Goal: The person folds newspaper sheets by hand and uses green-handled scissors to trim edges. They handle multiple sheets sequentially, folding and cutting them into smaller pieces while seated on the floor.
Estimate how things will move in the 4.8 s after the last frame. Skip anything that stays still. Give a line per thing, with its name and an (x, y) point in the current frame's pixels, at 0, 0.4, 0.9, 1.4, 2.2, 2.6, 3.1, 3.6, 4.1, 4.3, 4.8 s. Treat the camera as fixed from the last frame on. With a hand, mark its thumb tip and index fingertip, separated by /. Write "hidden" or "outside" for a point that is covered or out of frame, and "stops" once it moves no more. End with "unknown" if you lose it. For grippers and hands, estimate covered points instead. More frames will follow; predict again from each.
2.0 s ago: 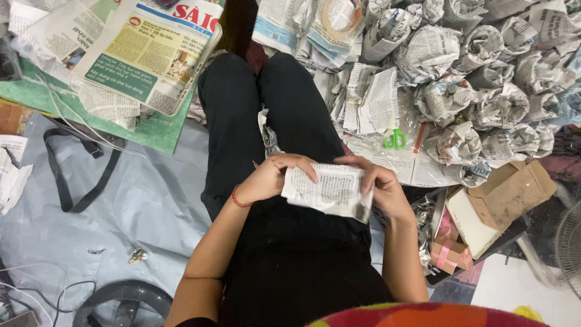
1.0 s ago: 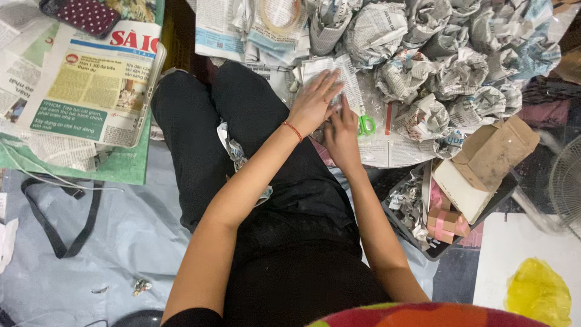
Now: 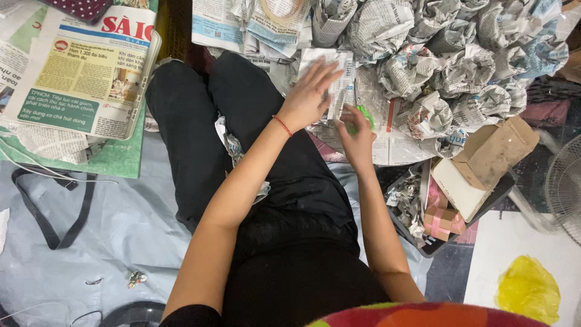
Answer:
small folded newspaper piece with black text: (329, 82) (330, 84) (324, 86) (280, 107) stops
green-handled scissors: (363, 113) (361, 115) (342, 96) (283, 135) stops
newspaper sheet with large blue headline: (228, 138) (228, 138) (228, 138) (230, 138) (234, 139) (262, 120) (244, 128) (249, 170) (278, 112) (288, 172) (274, 168)
left hand: (330, 101)/(342, 71) (329, 114)/(332, 66) (338, 117)/(327, 53) (234, 147)/(230, 125) (208, 166)/(186, 151) (178, 163)/(158, 140) (164, 165)/(126, 137) (184, 184)/(123, 134) (215, 182)/(218, 153) (201, 179)/(212, 170) (222, 168)/(218, 132)
right hand: (336, 123)/(345, 106) (358, 128)/(369, 126) (346, 114)/(354, 107) (299, 134)/(305, 113) (234, 158)/(235, 152) (310, 156)/(324, 157) (309, 146)/(309, 137) (236, 172)/(226, 135) (277, 142)/(280, 135) (294, 165)/(288, 157) (304, 172)/(273, 180)

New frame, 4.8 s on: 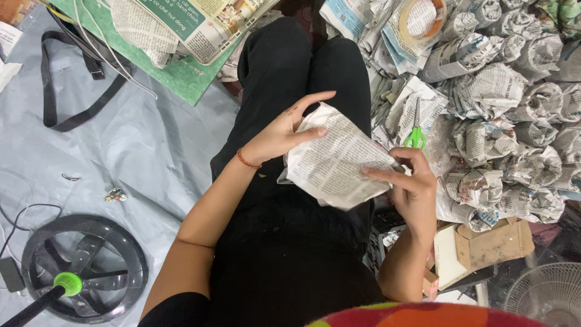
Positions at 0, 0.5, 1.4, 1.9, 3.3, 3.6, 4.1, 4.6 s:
newspaper sheet with large blue headline: (338, 157) (348, 147) (352, 178) (363, 162) (351, 142) (278, 140) (255, 161) (269, 184)
newspaper sheet with photos and red headline: (285, 175) (285, 175) (285, 175) (285, 175) (285, 175) (302, 160) (300, 157) (345, 156)
left hand: (325, 133)/(332, 101) (323, 124)/(333, 114) (338, 167)/(348, 117) (327, 150)/(344, 137) (333, 138)/(355, 116) (283, 102)/(283, 110) (289, 99)/(267, 121) (310, 164)/(329, 135)
right hand: (393, 173)/(370, 166) (364, 165)/(389, 141) (375, 172)/(383, 140) (369, 177)/(372, 157) (397, 158)/(393, 146) (297, 181)/(302, 159) (308, 165)/(313, 160) (375, 156)/(377, 150)

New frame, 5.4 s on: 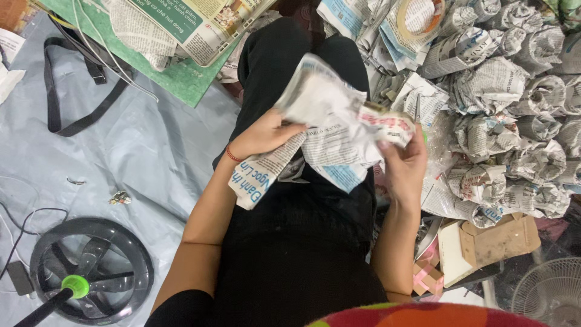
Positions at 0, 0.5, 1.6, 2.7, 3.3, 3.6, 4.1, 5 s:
newspaper sheet with large blue headline: (263, 173) (274, 182) (228, 199) (220, 212) (210, 204) (223, 197) (238, 158) (229, 162)
newspaper sheet with photos and red headline: (340, 127) (375, 121) (295, 150) (274, 141) (264, 142) (282, 133) (292, 116) (283, 125)
left hand: (305, 129)/(312, 118) (319, 142)/(311, 94) (271, 164)/(280, 164) (243, 160)/(240, 164) (258, 167)/(256, 141) (252, 148)/(249, 145) (242, 102)/(232, 99) (287, 122)/(284, 63)
right hand: (378, 141)/(393, 120) (392, 134)/(425, 133) (397, 172)/(368, 157) (358, 142)/(349, 138) (349, 156)/(347, 132) (374, 127)/(374, 130) (369, 94)/(371, 105) (357, 89)/(385, 91)

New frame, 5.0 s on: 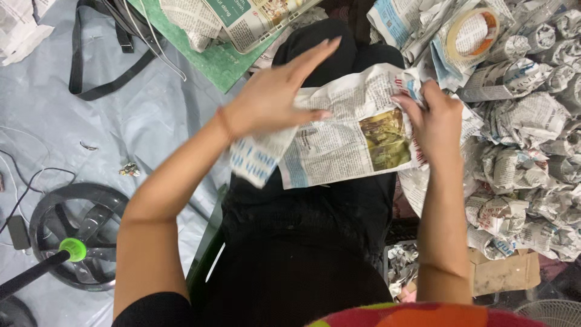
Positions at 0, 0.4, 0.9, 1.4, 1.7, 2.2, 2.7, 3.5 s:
newspaper sheet with large blue headline: (259, 154) (274, 127) (254, 145) (241, 131) (212, 114) (304, 140) (274, 148) (282, 178)
newspaper sheet with photos and red headline: (350, 127) (365, 93) (343, 108) (323, 146) (324, 117) (333, 103) (356, 160) (367, 142)
left hand: (323, 122)/(330, 61) (321, 85)/(317, 74) (303, 112)/(307, 92) (273, 95)/(267, 100) (251, 45)/(263, 32) (325, 78)/(317, 59) (335, 139)/(333, 123) (330, 148)/(332, 129)
right hand: (397, 98)/(426, 104) (448, 123)/(450, 80) (374, 130)/(373, 116) (377, 141)/(378, 152) (387, 138)/(371, 143) (354, 147)/(355, 145) (394, 146)/(427, 107) (405, 171)/(388, 137)

